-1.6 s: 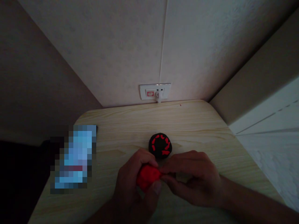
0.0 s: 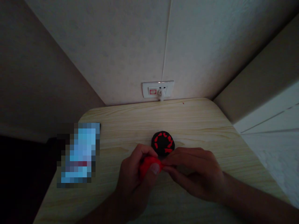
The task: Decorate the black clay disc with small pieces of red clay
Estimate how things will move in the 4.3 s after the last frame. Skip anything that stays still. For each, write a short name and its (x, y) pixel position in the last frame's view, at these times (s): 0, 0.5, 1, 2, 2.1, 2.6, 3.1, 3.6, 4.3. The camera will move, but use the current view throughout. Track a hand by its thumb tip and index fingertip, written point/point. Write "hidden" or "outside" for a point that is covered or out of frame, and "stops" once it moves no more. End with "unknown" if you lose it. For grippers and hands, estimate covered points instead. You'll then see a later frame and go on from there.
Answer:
lump of red clay: (151, 167) (142, 151) (135, 154) (145, 167) (145, 166) (133, 150) (138, 152) (138, 152) (143, 153)
small red clay piece: hidden (175, 141) (168, 148) (164, 163) (164, 161) (163, 150) (161, 152) (162, 152) (164, 154)
left hand: (156, 161)/(157, 160) (142, 145)/(148, 145) (142, 150)/(145, 158) (159, 161)/(162, 167) (158, 160)/(161, 166) (145, 142)/(146, 149) (149, 145)/(151, 150) (149, 145)/(151, 150) (159, 150)/(149, 153)
right hand: (166, 171)/(162, 169) (175, 145)/(174, 145) (169, 153)/(167, 152) (166, 168)/(163, 166) (167, 166)/(164, 166) (169, 153)/(165, 151) (167, 155)/(163, 155) (170, 158)/(164, 156) (174, 164)/(165, 161)

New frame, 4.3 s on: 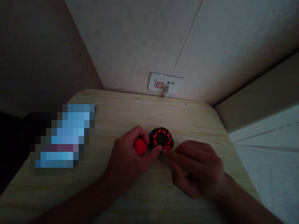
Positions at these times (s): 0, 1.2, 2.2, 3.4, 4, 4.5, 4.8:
left hand: (157, 146)/(147, 147) (152, 148)/(158, 131) (151, 146)/(157, 131) stops
right hand: (172, 162)/(163, 157) (165, 165)/(158, 149) (166, 167)/(159, 152) (163, 169)/(158, 152) (167, 167)/(162, 156) (165, 167)/(159, 155) (168, 167)/(163, 157)

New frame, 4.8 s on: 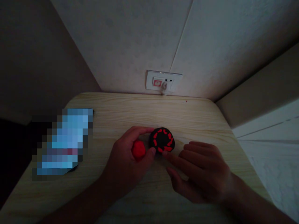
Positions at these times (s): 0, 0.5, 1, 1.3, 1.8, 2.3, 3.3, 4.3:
lump of red clay: (138, 149) (138, 150) (141, 160) (151, 161) (152, 159) (150, 157) (133, 141) (138, 146)
small red clay piece: hidden hidden hidden hidden hidden hidden (187, 137) (179, 138)
left hand: (152, 147)/(156, 132) (152, 147)/(155, 131) (151, 169)/(152, 136) (155, 168)/(158, 142) (155, 160)/(162, 147) (153, 159)/(159, 147) (140, 141)/(140, 132) (145, 149)/(147, 139)
right hand: (170, 168)/(164, 158) (171, 169)/(169, 162) (159, 179)/(161, 163) (164, 172)/(162, 161) (166, 161)/(163, 159) (168, 158)/(169, 162) (189, 139)/(186, 142) (182, 140)/(175, 134)

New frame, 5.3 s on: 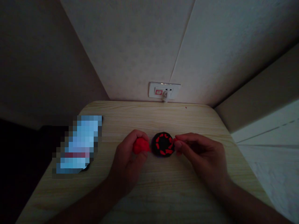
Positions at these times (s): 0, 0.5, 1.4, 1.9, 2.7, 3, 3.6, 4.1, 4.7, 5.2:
lump of red clay: (141, 146) (146, 153) (144, 164) (147, 168) (146, 166) (144, 164) (145, 166) stops
small red clay piece: (175, 140) (172, 139) (163, 157) (165, 160) (165, 158) (166, 159) (166, 162) stops
left hand: (146, 149)/(149, 144) (160, 156)/(156, 139) (160, 159)/(163, 163) (162, 162)/(166, 166) (161, 162)/(165, 163) (162, 160)/(167, 161) (163, 163)/(163, 166) (161, 163)/(165, 164) stops
right hand: (175, 144)/(176, 139) (173, 139)/(171, 140) (168, 161)/(163, 158) (168, 163)/(164, 164) (168, 159)/(169, 164) (168, 163)/(165, 162) (168, 165)/(164, 163) (169, 166)/(167, 168) (167, 166)/(164, 164) (167, 167)/(165, 167)

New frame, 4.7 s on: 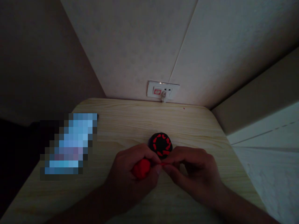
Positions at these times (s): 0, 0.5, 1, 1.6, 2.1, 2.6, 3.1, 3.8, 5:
lump of red clay: (142, 169) (142, 169) (137, 151) (145, 157) stops
small red clay piece: (163, 164) (163, 166) (168, 141) (163, 139) (164, 142) stops
left hand: (156, 166)/(159, 169) (156, 164)/(160, 167) (153, 151)/(150, 137) (160, 158)/(157, 136) (157, 159)/(156, 136) stops
right hand: (164, 168)/(161, 165) (164, 168)/(162, 169) (170, 143)/(167, 144) (167, 143)/(164, 144) (167, 151)/(163, 147) (168, 150)/(162, 142) (167, 151)/(162, 142) (166, 151)/(161, 142) (168, 154)/(162, 142)

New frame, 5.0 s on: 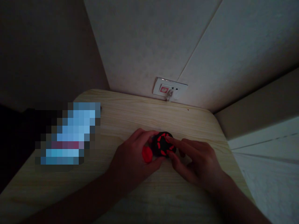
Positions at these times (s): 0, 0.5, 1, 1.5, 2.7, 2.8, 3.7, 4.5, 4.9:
lump of red clay: (147, 154) (147, 154) (147, 154) (147, 154) (144, 156) (143, 161) (162, 159) (157, 164) (155, 163)
left hand: (159, 156)/(160, 135) (160, 156)/(159, 134) (160, 156)/(159, 134) (161, 156)/(160, 135) (161, 158)/(154, 131) (165, 167)/(157, 136) (164, 167)/(169, 150) (166, 166)/(166, 168) (163, 162)/(163, 166)
right hand: (172, 154)/(166, 140) (173, 154)/(168, 146) (174, 155)/(170, 146) (175, 155)/(172, 145) (187, 157)/(181, 159) (182, 165)/(177, 163) (176, 167)/(172, 156) (171, 173)/(168, 169) (171, 172)/(167, 169)

